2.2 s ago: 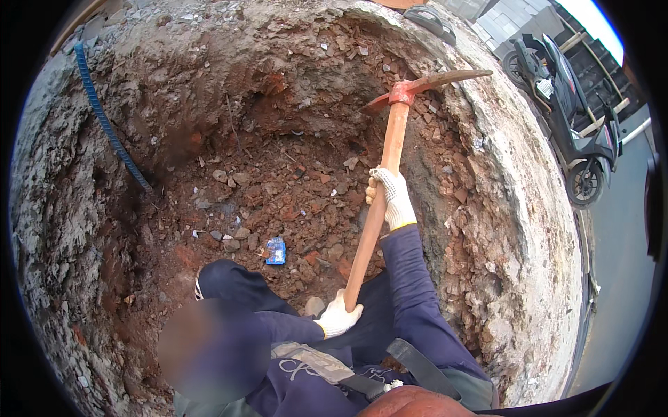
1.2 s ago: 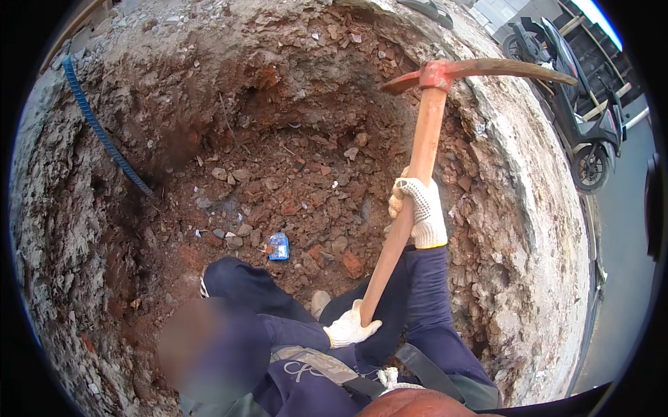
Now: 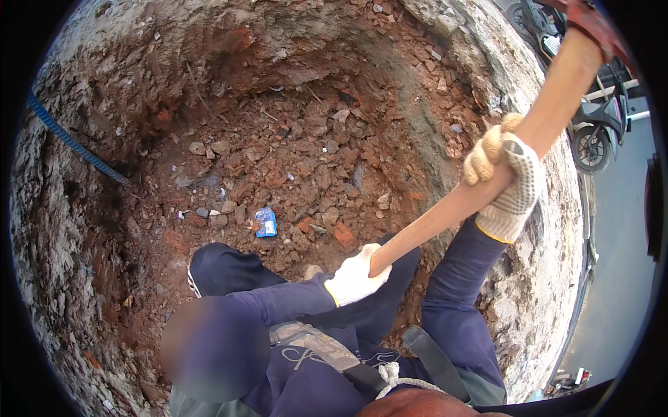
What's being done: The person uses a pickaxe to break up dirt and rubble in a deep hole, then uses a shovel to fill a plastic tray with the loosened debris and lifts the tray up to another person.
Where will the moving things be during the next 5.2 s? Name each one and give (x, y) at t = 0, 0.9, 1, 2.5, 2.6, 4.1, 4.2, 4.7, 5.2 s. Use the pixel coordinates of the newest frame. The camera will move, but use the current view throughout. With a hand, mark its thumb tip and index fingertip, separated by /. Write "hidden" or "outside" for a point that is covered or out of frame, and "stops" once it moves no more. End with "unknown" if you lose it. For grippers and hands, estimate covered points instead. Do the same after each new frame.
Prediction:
red-headed pickaxe with wooden handle: (514, 158) (373, 135) (353, 136) (379, 108) (370, 113) (377, 117) (400, 131) (366, 116) (553, 189)
left hand: (388, 274)/(376, 249) (348, 279)/(332, 265) (344, 274)/(329, 264) (377, 278)/(359, 264) (376, 280)/(359, 266) (352, 275)/(341, 259) (361, 287)/(350, 266) (363, 279)/(352, 266) (394, 268)/(388, 252)
right hand: (509, 138)/(488, 124) (358, 130)/(357, 135) (343, 127)/(341, 133) (366, 106)/(368, 103) (358, 113)/(360, 112) (362, 116)/(365, 113) (381, 129)/(388, 121) (350, 115)/(353, 112) (580, 182)/(566, 142)

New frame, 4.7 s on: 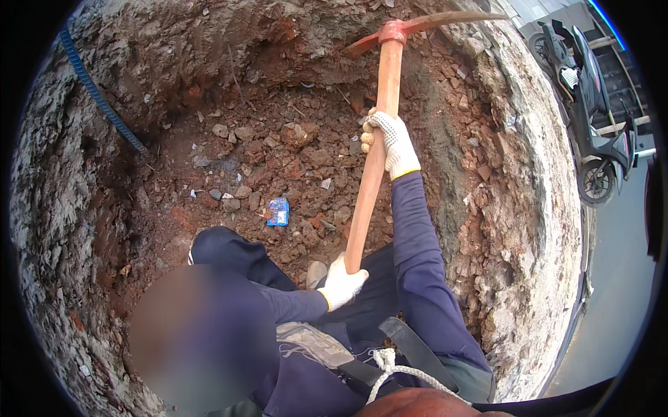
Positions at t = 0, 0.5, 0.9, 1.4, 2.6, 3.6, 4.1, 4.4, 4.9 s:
red-headed pickaxe with wooden handle: (385, 120) (549, 192) (348, 147) (515, 154) (357, 154) (323, 136) (423, 164) (508, 165) (391, 157)
left hand: (366, 276)/(357, 262) (398, 264)/(394, 249) (357, 286)/(349, 283) (398, 267)/(391, 254) (343, 266)/(335, 263) (307, 271)/(303, 271) (317, 279)/(310, 263) (392, 249)/(387, 236) (353, 274)/(347, 267)
right hand: (372, 116)/(373, 115) (572, 183)/(561, 148) (335, 147)/(338, 149) (522, 144)/(504, 120) (349, 146)/(349, 150) (309, 129)/(311, 137) (426, 151)/(419, 148) (519, 151)/(502, 126) (377, 152)/(379, 150)

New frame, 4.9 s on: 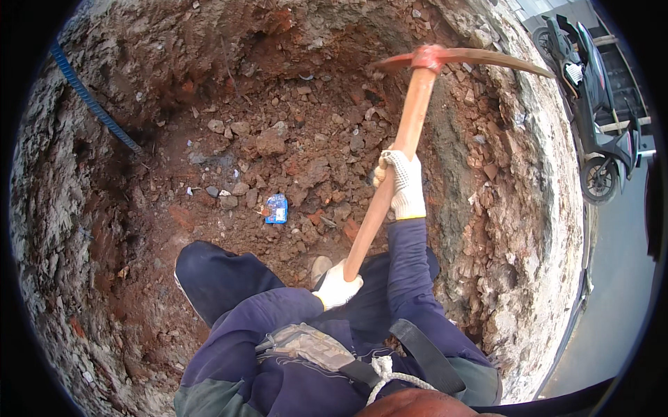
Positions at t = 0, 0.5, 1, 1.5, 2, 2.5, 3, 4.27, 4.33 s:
red-headed pickaxe with wooden handle: (403, 156) (374, 144) (436, 190) (353, 149) (454, 188) (342, 123) (352, 186) (331, 206) (342, 200)
left hand: (358, 276)/(353, 268) (361, 264)/(356, 260) (352, 267)/(346, 256) (298, 280)/(292, 275) (344, 263)/(338, 255) (291, 240)/(283, 234) (263, 315)/(253, 302) (265, 345)/(251, 333) (271, 337)/(257, 324)
right hand: (388, 152)/(391, 149) (364, 141)/(364, 145) (418, 174)/(422, 167) (340, 142)/(339, 149) (450, 172)/(449, 163) (333, 115)/(330, 121) (341, 180)/(337, 179) (315, 206)/(312, 210) (332, 200)/(329, 201)

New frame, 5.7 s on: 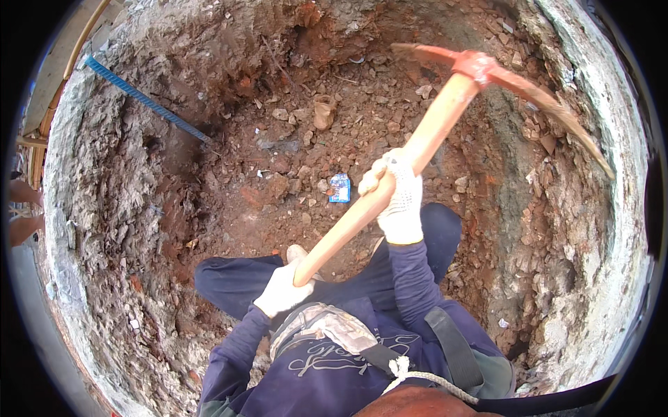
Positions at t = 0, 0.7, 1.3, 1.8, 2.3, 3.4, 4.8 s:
red-headed pickaxe with wooden handle: (405, 167) (328, 150) (486, 175) (361, 109) (360, 182) (473, 104) (467, 133)
left hand: (314, 285)/(306, 271) (289, 296)/(285, 286) (347, 241)/(344, 228) (315, 239)/(308, 230) (288, 305)/(278, 296) (418, 255)/(411, 238) (398, 263)/(394, 248)
right hand: (390, 160)/(389, 159) (317, 144)/(319, 150) (476, 150)/(466, 144) (358, 102)/(355, 109) (351, 177)/(348, 181) (444, 91)/(440, 78) (444, 135)/(445, 131)

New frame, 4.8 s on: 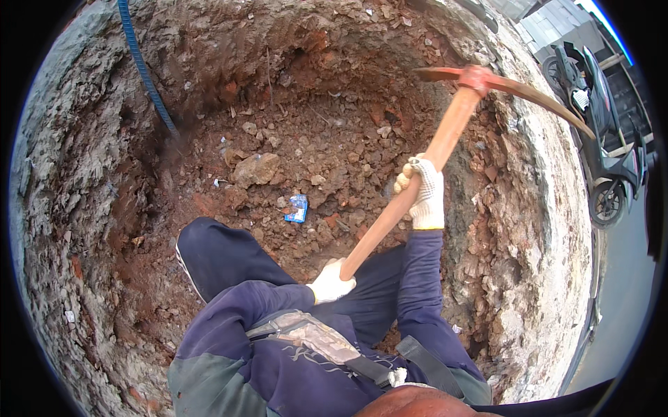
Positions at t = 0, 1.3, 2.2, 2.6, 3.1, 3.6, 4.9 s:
red-headed pickaxe with wooden handle: (430, 165) (375, 130) (369, 139) (486, 172) (349, 152) (374, 146) (379, 159)
left hand: (355, 279)/(350, 266) (345, 265)/(340, 255) (336, 265)/(330, 256) (362, 247)/(356, 237) (348, 279)/(344, 282) (350, 266)/(344, 264) (333, 276)/(328, 270)
right hand: (417, 161)/(415, 160) (366, 127)/(364, 130) (357, 135)/(355, 137) (475, 154)/(458, 137) (337, 151)/(337, 154) (363, 142)/(362, 147) (363, 156)/(361, 159)

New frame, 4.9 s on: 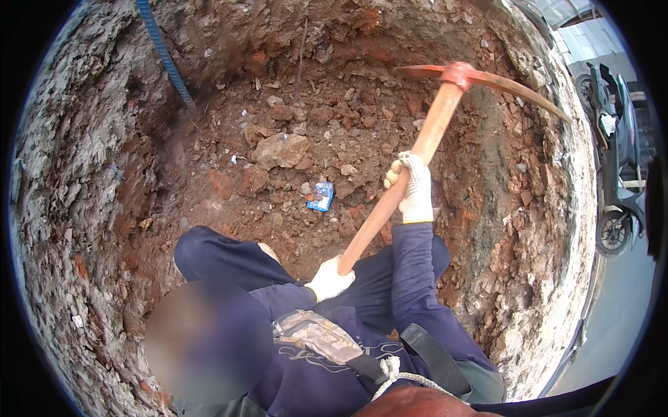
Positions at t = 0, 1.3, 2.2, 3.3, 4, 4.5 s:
red-headed pickaxe with wooden handle: (417, 160) (382, 115) (339, 127) (400, 144) (337, 141) (405, 143)
left hand: (353, 272)/(348, 265) (346, 251)/(340, 245) (335, 258)/(330, 259) (337, 265)/(329, 255) (333, 267)/(327, 263) (336, 235)/(328, 228)
right hand: (403, 156)/(400, 158) (373, 111)/(371, 117) (328, 125)/(328, 130) (383, 145)/(377, 139) (323, 142)/(323, 145) (379, 135)/(376, 128)

